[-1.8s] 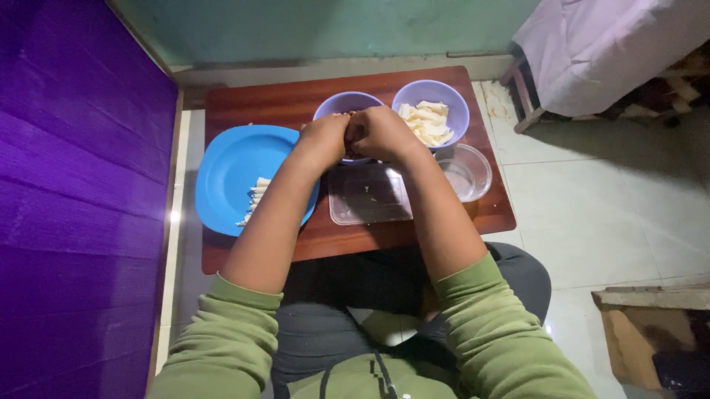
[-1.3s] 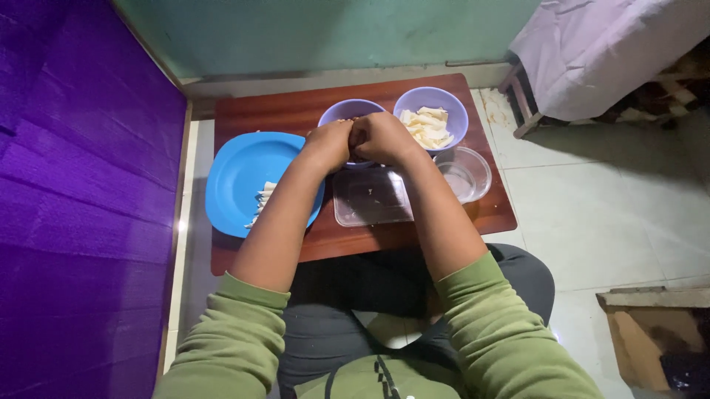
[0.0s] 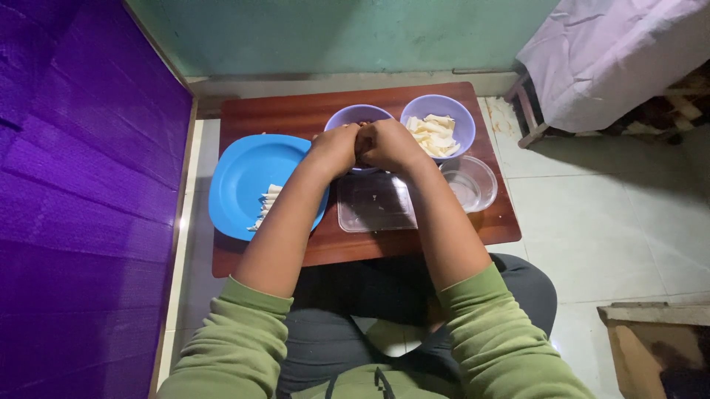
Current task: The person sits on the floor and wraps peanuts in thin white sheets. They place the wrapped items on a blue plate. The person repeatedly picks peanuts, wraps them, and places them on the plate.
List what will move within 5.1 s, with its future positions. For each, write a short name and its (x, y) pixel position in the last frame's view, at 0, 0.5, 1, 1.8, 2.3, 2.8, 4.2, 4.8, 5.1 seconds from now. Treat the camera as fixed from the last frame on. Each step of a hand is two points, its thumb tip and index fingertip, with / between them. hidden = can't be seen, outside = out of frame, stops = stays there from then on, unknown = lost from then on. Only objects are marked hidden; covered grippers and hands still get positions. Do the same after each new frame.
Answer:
left hand: (344, 150)/(356, 136) (346, 146)/(358, 140) (342, 153)/(343, 150) (346, 151)/(345, 146) (342, 147)/(345, 141) (346, 151)/(340, 148) (343, 149)/(345, 151) (345, 147)/(347, 149) (346, 151)/(340, 156)

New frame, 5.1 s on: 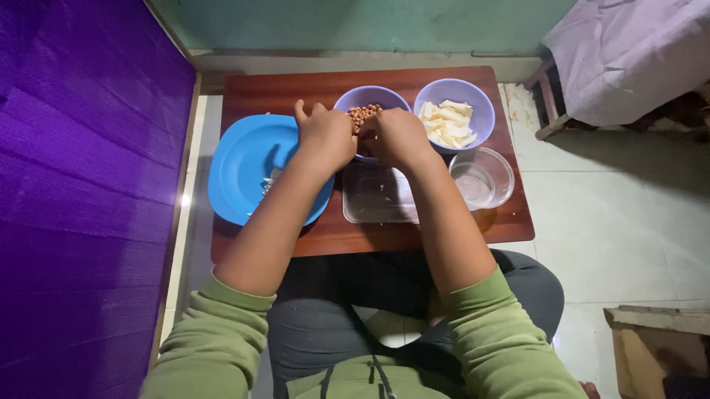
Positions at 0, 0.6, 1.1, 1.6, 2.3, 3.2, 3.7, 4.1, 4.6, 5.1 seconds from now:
thin white wrapper sheet with peanuts: hidden hidden (325, 153) (275, 191) (279, 204) (280, 206) (278, 208) (276, 208) stops
left hand: (352, 137)/(345, 142) (352, 133)/(357, 133) (323, 159)/(325, 155) (281, 198)/(278, 191) (279, 210)/(276, 204) (285, 213)/(282, 205) (285, 214)/(283, 205) (279, 214)/(278, 211) stops
right hand: (363, 145)/(367, 143) (368, 137)/(373, 133) (330, 154)/(326, 151) (281, 192)/(276, 187) (280, 205)/(278, 202) (281, 207)/(280, 204) (281, 207)/(279, 207) (279, 206)/(275, 207) (273, 207)/(271, 204) (273, 209)/(271, 207)

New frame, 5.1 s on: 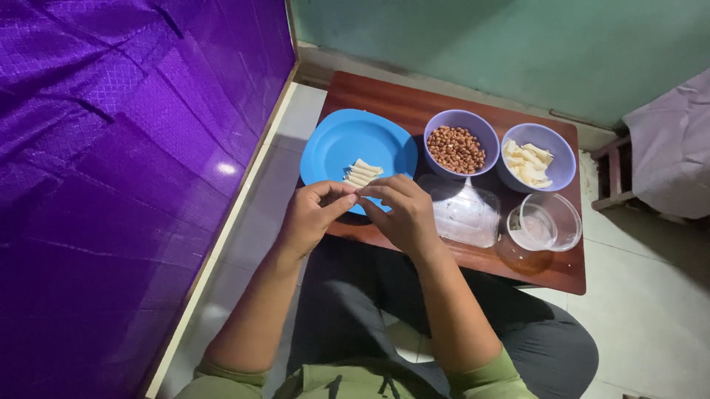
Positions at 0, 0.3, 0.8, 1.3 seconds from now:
right hand: (362, 194)/(363, 192) (363, 194)/(367, 191) (367, 195)/(369, 192) (373, 198)/(377, 195)

